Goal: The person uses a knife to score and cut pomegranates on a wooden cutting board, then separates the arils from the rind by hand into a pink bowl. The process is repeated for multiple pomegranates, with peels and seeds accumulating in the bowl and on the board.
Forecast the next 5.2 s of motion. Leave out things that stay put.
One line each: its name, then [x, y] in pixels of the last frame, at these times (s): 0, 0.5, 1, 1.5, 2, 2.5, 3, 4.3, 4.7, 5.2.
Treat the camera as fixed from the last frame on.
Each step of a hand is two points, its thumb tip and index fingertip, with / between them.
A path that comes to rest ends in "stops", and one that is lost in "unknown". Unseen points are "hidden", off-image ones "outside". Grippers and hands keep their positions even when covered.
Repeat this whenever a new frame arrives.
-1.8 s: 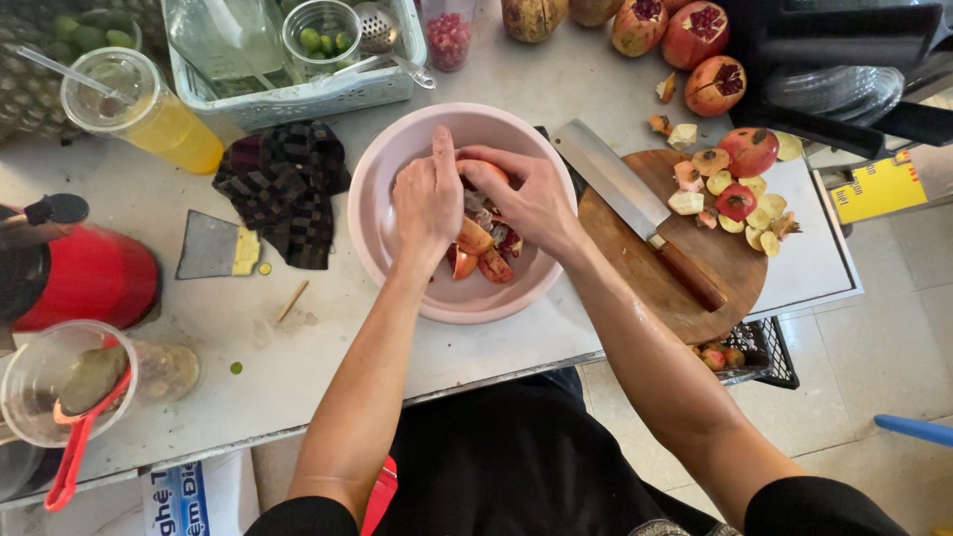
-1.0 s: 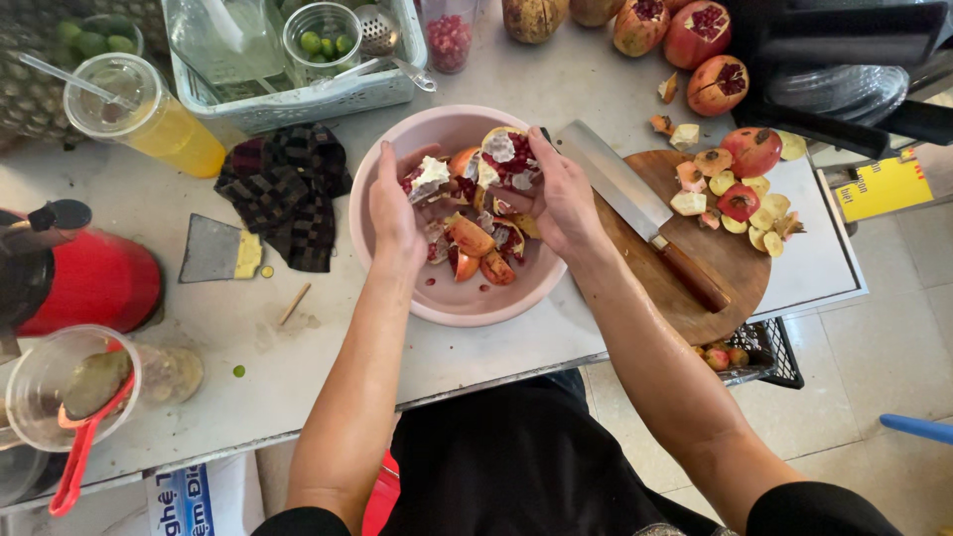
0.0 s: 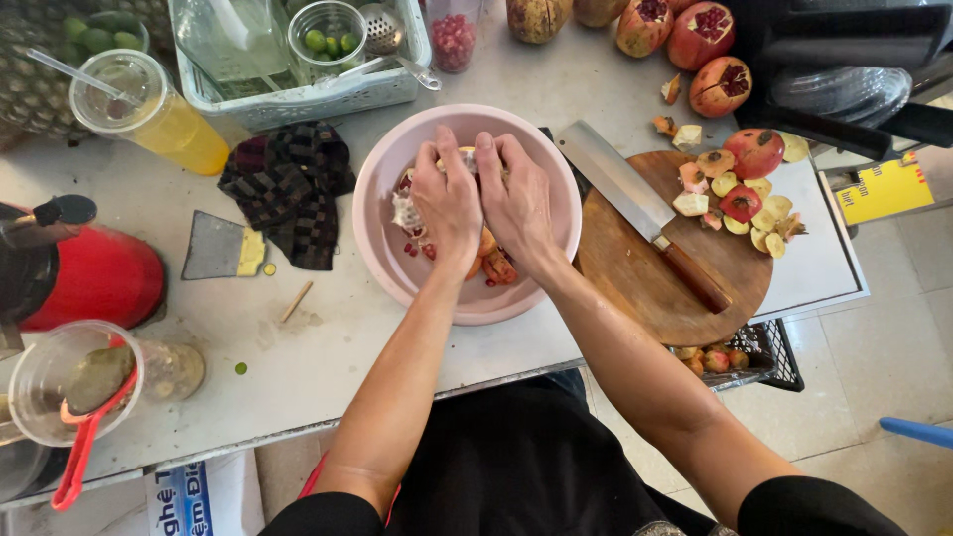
cleaver with wooden handle: [642, 214] [642, 214] [642, 214] [642, 214] [642, 214] [642, 214] [642, 214] [758, 122] [765, 98] [756, 129]
red pomegranate: [753, 152] [753, 152] [753, 152] [753, 152] [797, 155] [780, 154] [698, 146] [731, 127] [724, 132] [732, 93]
split orange-red pomegranate: [471, 164] [484, 180] [507, 190] [514, 195] stops
left hand: [444, 132]/[459, 162] [457, 144]/[478, 148] [444, 140]/[433, 173] [506, 139]/[482, 119] [653, 148]/[644, 145] [654, 143]/[634, 171] [663, 112]/[695, 139] [671, 87]/[695, 110] [666, 101]/[690, 113] [666, 58]/[692, 70]
right hand: [484, 141]/[483, 158] [499, 141]/[492, 161] [509, 146]/[516, 166] [587, 110]/[583, 107] [771, 150]/[822, 139] [738, 155]/[796, 161] [713, 156]/[687, 159] [794, 208]/[782, 178] [791, 187]/[788, 158] [786, 217]/[784, 187]

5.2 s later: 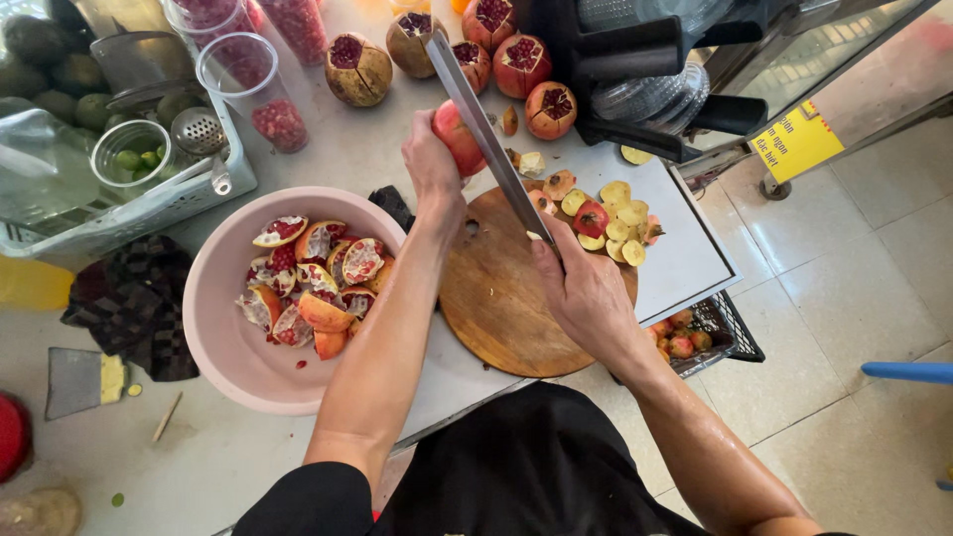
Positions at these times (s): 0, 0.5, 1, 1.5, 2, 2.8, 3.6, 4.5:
cleaver with wooden handle: [497, 164] [522, 150] [501, 148] [502, 147] [505, 197] [495, 152] [507, 194] [489, 151]
red pomegranate: [460, 137] [459, 122] [465, 134] [473, 141] [421, 112] [456, 135] [425, 114] [452, 133]
left hand: [424, 110]/[459, 113] [410, 89]/[469, 107] [429, 103]/[459, 119] [438, 110]/[470, 137] [382, 86]/[428, 100] [425, 98]/[463, 131] [390, 79]/[431, 102] [417, 100]/[453, 127]
right hand: [535, 245]/[541, 212] [560, 237]/[560, 205] [537, 227]/[541, 194] [541, 223]/[544, 192] [548, 266]/[548, 232] [532, 228]/[534, 193] [554, 262]/[556, 229] [529, 229]/[531, 197]

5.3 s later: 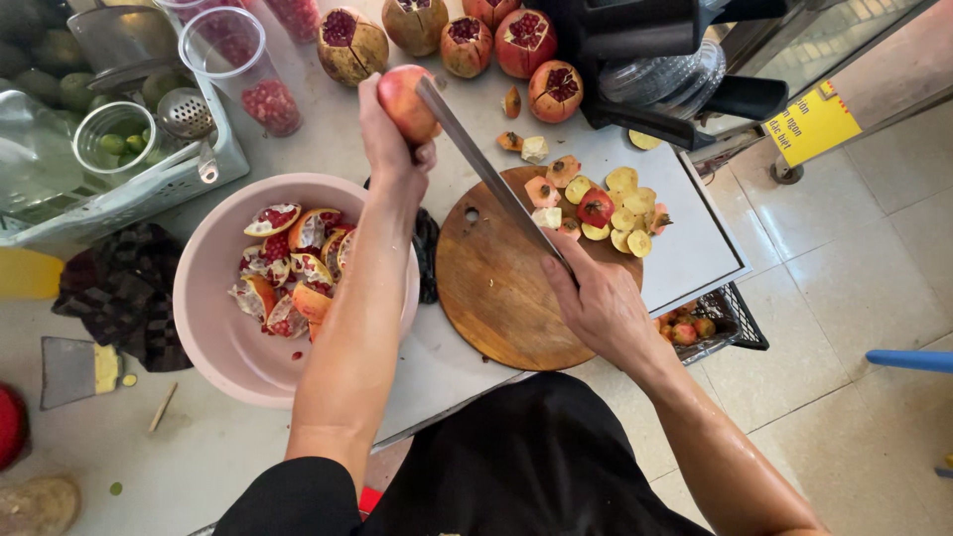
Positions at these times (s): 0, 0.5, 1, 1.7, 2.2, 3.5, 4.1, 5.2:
cleaver with wooden handle: [497, 189] [508, 146] [483, 146] [485, 162] [516, 185] [512, 194] [504, 186] [598, 247]
red pomegranate: [410, 103] [434, 112] [448, 133] [431, 129] [402, 98] [417, 105] [415, 112] [457, 124]
left hand: [371, 72]/[421, 89] [386, 82]/[453, 109] [418, 97]/[460, 118] [396, 94]/[429, 115] [354, 67]/[419, 96] [382, 72]/[415, 91] [374, 110]/[397, 86] [461, 130]/[444, 97]
right hand: [544, 259]/[546, 225] [555, 235]/[553, 201] [528, 226]/[529, 191] [533, 237]/[538, 208] [571, 262]/[569, 226] [577, 267]/[573, 229] [558, 266]/[559, 242] [640, 274]/[614, 285]

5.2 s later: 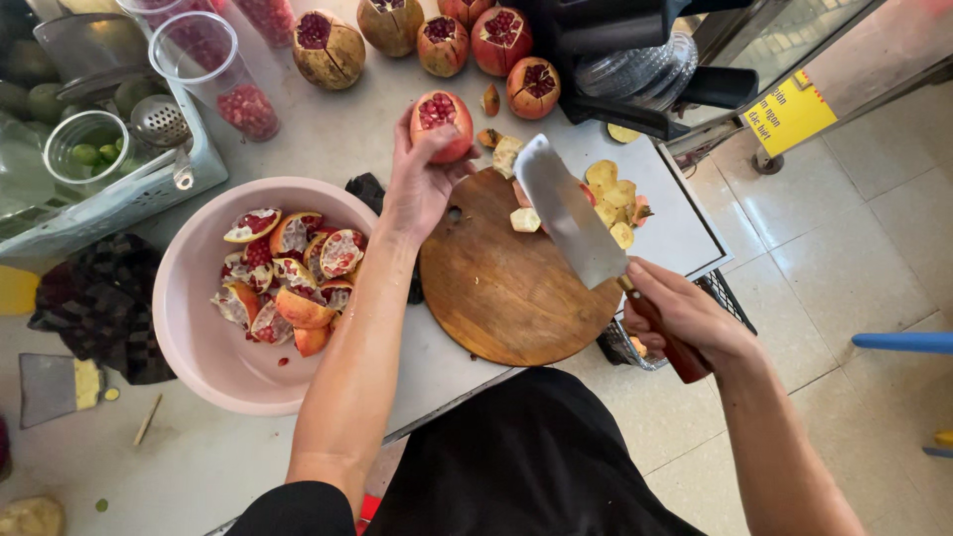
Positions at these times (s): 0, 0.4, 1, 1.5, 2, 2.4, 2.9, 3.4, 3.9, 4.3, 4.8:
cleaver with wooden handle: [587, 243] [535, 242] [526, 167] [494, 153] [498, 159] [498, 201] [506, 158] [510, 142] [497, 159] [496, 160] [514, 200]
red pomegranate: [441, 125] [403, 111] [450, 138] [465, 147] [457, 135] [414, 97] [446, 123] [457, 129] [454, 127] [448, 120] [395, 94]
left hand: [444, 131]/[427, 99] [433, 143]/[387, 79] [459, 181]/[433, 106] [477, 184]/[456, 107] [473, 167]/[447, 101] [395, 112]/[409, 88] [464, 164]/[431, 85] [468, 172]/[437, 90] [464, 163]/[432, 92] [451, 154]/[423, 94] [363, 106]/[392, 89]
right hand: [629, 267]/[604, 279] [568, 291]/[569, 253] [562, 256]/[564, 217] [536, 234]/[530, 204] [540, 239]/[535, 203] [553, 276]/[552, 240] [549, 238]/[547, 209] [553, 238]/[550, 206] [541, 240]/[539, 209] [539, 242]/[540, 209] [564, 273]/[561, 239]

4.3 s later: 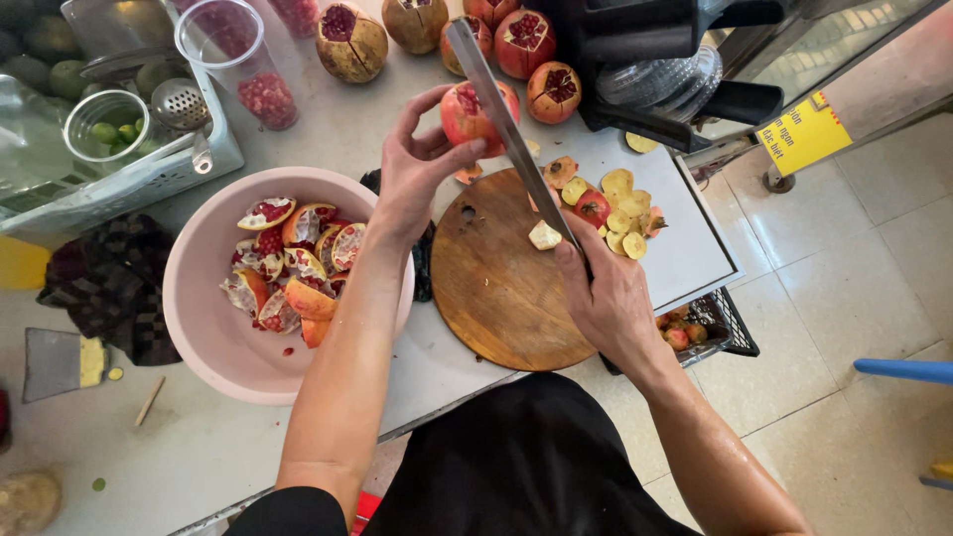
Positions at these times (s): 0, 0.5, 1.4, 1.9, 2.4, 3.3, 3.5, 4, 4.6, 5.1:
cleaver with wooden handle: [523, 159] [537, 201] [526, 162] [519, 138] [523, 214] [526, 157] [526, 157] [524, 205] [532, 184] [520, 159]
red pomegranate: [476, 116] [426, 87] [484, 132] [493, 147] [435, 89] [484, 122] [486, 126] [444, 93] [456, 111] [477, 121]
left hand: [478, 150]/[453, 89] [394, 96]/[421, 82] [500, 172]/[470, 98] [505, 184]/[483, 114] [414, 102]/[410, 78] [491, 167]/[470, 82] [494, 168]/[476, 85] [429, 110]/[428, 73] [473, 146]/[445, 74] [496, 166]/[469, 80]
right hand: [561, 244]/[562, 212] [582, 277]/[580, 243] [567, 248]/[567, 218] [561, 231]/[557, 201] [571, 286]/[571, 250] [564, 245]/[563, 215] [563, 239]/[559, 210] [565, 278]/[567, 244] [572, 265]/[568, 234] [560, 249]/[558, 218]

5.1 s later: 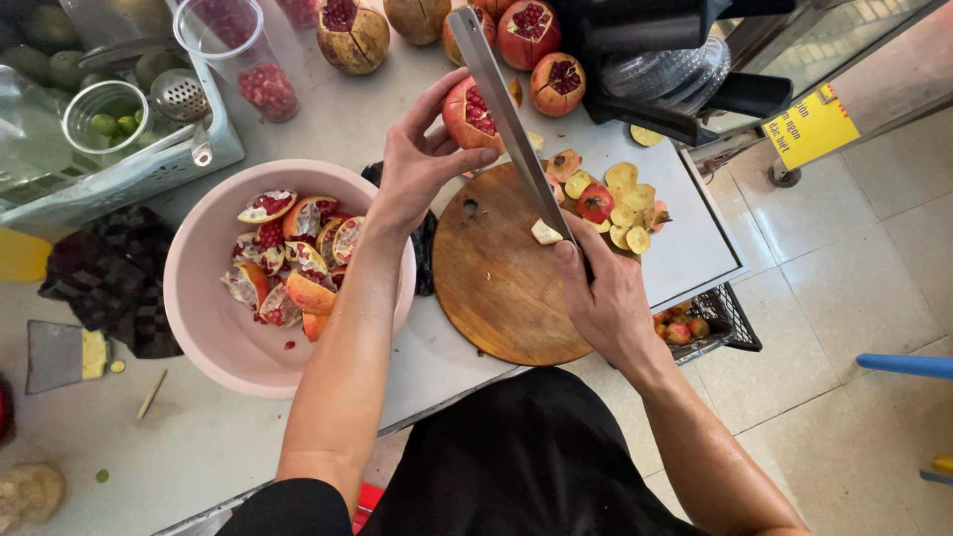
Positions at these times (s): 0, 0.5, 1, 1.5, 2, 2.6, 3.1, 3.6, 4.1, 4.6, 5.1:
cleaver with wooden handle: [520, 152] [519, 135] [533, 201] [548, 207] [547, 225] [529, 231] stops
red pomegranate: [475, 113] [482, 123] [429, 75] [476, 108] [470, 143] [323, 268] [254, 285] [259, 276] [229, 275] [218, 295] [214, 272]
left hand: [495, 159]/[467, 71] [503, 160]/[479, 85] [405, 87]/[420, 59] [497, 158]/[453, 60] [497, 181]/[454, 104] [268, 256]/[298, 233] [226, 259]/[258, 264] [209, 264]/[242, 262] [195, 253]/[227, 247] [158, 256]/[215, 261] [170, 242]/[235, 251]
right hand: [560, 244]/[558, 212] [558, 228]/[557, 195] [582, 279]/[581, 245] [560, 261]/[570, 228] [559, 268]/[558, 232] [320, 253]/[317, 225] [233, 275]/[238, 263] [278, 213]/[266, 239] [250, 247]/[256, 237] [203, 271]/[215, 243] [184, 285]/[191, 251]

